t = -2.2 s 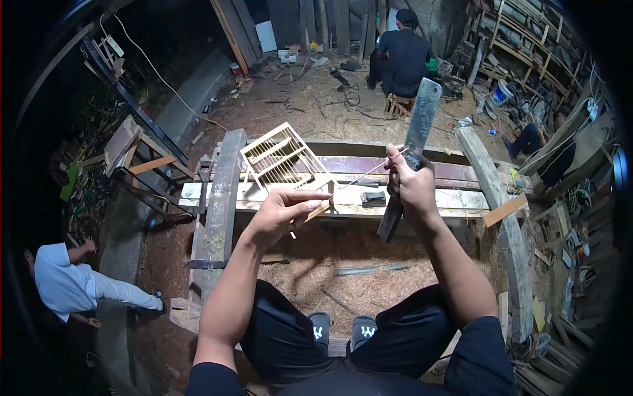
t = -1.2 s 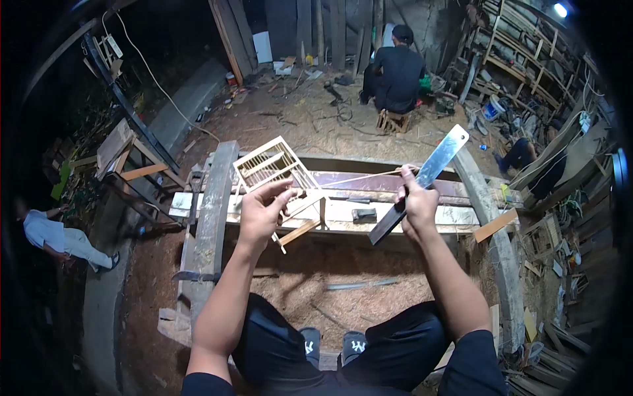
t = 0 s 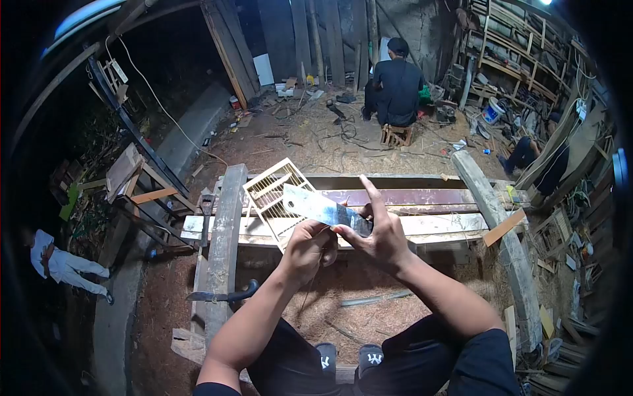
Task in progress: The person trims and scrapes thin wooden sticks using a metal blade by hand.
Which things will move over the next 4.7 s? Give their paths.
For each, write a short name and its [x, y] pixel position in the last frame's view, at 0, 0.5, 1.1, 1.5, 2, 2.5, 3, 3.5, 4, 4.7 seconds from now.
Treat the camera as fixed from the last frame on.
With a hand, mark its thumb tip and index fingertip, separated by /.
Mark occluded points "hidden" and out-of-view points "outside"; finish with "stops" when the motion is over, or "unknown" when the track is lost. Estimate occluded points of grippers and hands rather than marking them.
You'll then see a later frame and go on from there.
left hand: [331, 231]/[338, 233] [332, 230]/[337, 235] [335, 230]/[339, 240] [339, 231]/[341, 243] [339, 233]/[343, 243] [337, 237]/[342, 243] [338, 240]/[342, 245] [337, 236]/[341, 246] [338, 241]/[345, 244] [338, 236]/[346, 243]

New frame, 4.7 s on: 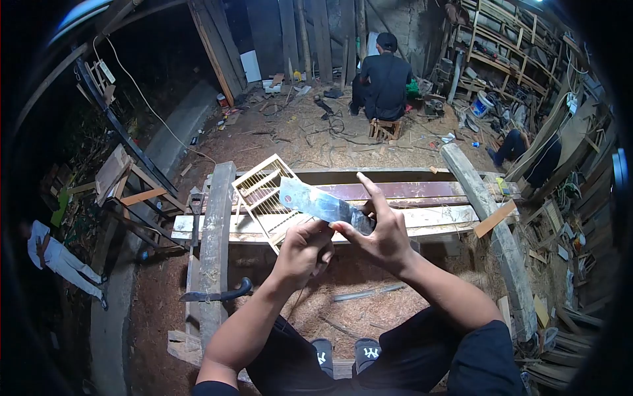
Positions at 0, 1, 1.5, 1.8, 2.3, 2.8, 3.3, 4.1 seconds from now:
metal cleaver: [328, 207] [380, 200] [328, 220] [330, 217] [329, 220] [382, 190] [336, 223] [325, 232]
thin wooden stick: [312, 269] [310, 264] [305, 277] [307, 276] [306, 281] [313, 274] [306, 285] [309, 296]
left hand: [329, 231]/[338, 238] [326, 229]/[336, 213] [325, 233]/[329, 237] [326, 235]/[336, 241] [325, 236]/[334, 241] [327, 233]/[339, 213] [328, 234]/[337, 235] [324, 242]/[336, 242]
right hand: [335, 228]/[365, 171] [384, 187]/[379, 203] [348, 243]/[361, 231] [350, 238]/[365, 229] [345, 246]/[358, 235] [378, 195]/[390, 201] [349, 245]/[364, 240] [338, 251]/[354, 248]

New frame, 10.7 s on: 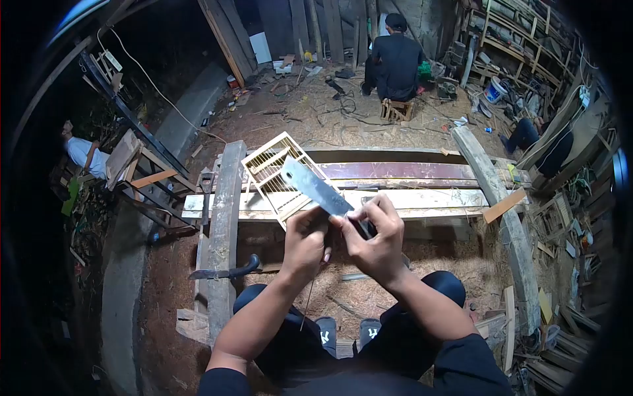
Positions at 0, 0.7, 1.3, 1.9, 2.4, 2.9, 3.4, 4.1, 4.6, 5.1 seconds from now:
metal cleaver: [330, 199] [330, 201] [330, 196] [331, 195] [329, 198] [352, 171] [358, 209] [382, 185] [378, 192] [399, 188]
thin wooden stick: [318, 265] [317, 267] [315, 264] [313, 261] [316, 260] [317, 259] [317, 257] [320, 256] [331, 243] [338, 226]
left hand: [326, 214]/[338, 217] [327, 217]/[339, 215] [328, 221]/[338, 217] [327, 223]/[339, 209] [328, 221]/[338, 216] [336, 213]/[345, 205] [333, 213]/[344, 207] [338, 215]/[346, 209] [343, 219]/[349, 209] [345, 221]/[350, 212]
right hand: [342, 219]/[360, 220] [341, 222]/[359, 221] [342, 215]/[360, 216] [340, 215]/[356, 215] [338, 217]/[356, 216] [362, 194]/[376, 200] [357, 208]/[369, 212] [379, 179]/[379, 188] [359, 199]/[354, 209] [377, 182]/[372, 189]

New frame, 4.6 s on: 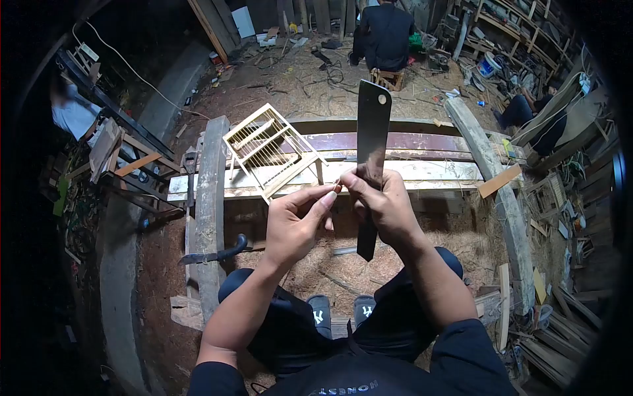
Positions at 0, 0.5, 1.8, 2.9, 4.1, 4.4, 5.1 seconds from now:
metal cleaver: [370, 166] [394, 161] [374, 166] [344, 187] [295, 193] [295, 187] [304, 212]
thin wooden stick: [318, 226] [326, 205] [320, 202] [279, 231] [293, 234] [291, 232] [298, 239]
left hand: [331, 197]/[337, 186] [333, 199]/[339, 188] [328, 189]/[331, 184] [287, 197]/[288, 192] [290, 200]/[292, 200] [288, 198]/[291, 199] [302, 221]/[307, 219]
right hand: [349, 174]/[344, 185] [369, 154]/[364, 162] [354, 160]/[350, 167] [345, 181]/[339, 176] [306, 199]/[303, 192] [307, 194]/[304, 187] [319, 225]/[315, 213]

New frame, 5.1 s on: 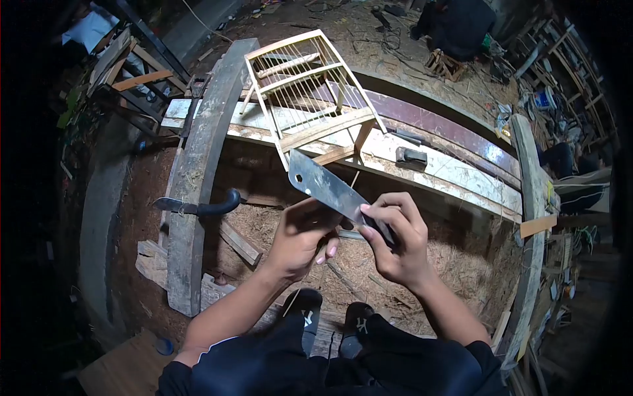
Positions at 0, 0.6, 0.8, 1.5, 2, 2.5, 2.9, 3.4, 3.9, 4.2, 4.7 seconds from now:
metal cleaver: [346, 200] [357, 250] [359, 250] [368, 244] [361, 252] [367, 244] [359, 253] [374, 236] [420, 242] [422, 223] [359, 256]
thin wooden stick: [322, 243] [349, 268] [347, 270] [346, 278] [347, 276] [344, 276] [343, 274] [347, 270] [349, 270] [345, 270] [346, 275]
left hand: [337, 214]/[346, 213] [354, 251]/[363, 219] [360, 255]/[363, 225] [358, 263]/[363, 257] [355, 256]/[362, 250] [351, 256]/[356, 250] [350, 255]/[352, 249] [353, 256]/[359, 248] [359, 256]/[372, 240] [357, 251]/[368, 237] [351, 259]/[358, 247]
right hand: [365, 229]/[367, 210] [377, 276]/[384, 262] [377, 276]/[386, 265] [385, 272]/[395, 261] [379, 278]/[388, 267] [384, 272]/[394, 262] [378, 276]/[387, 267] [382, 271]/[390, 262] [442, 222]/[417, 225] [429, 248]/[413, 226] [370, 287]/[390, 258]

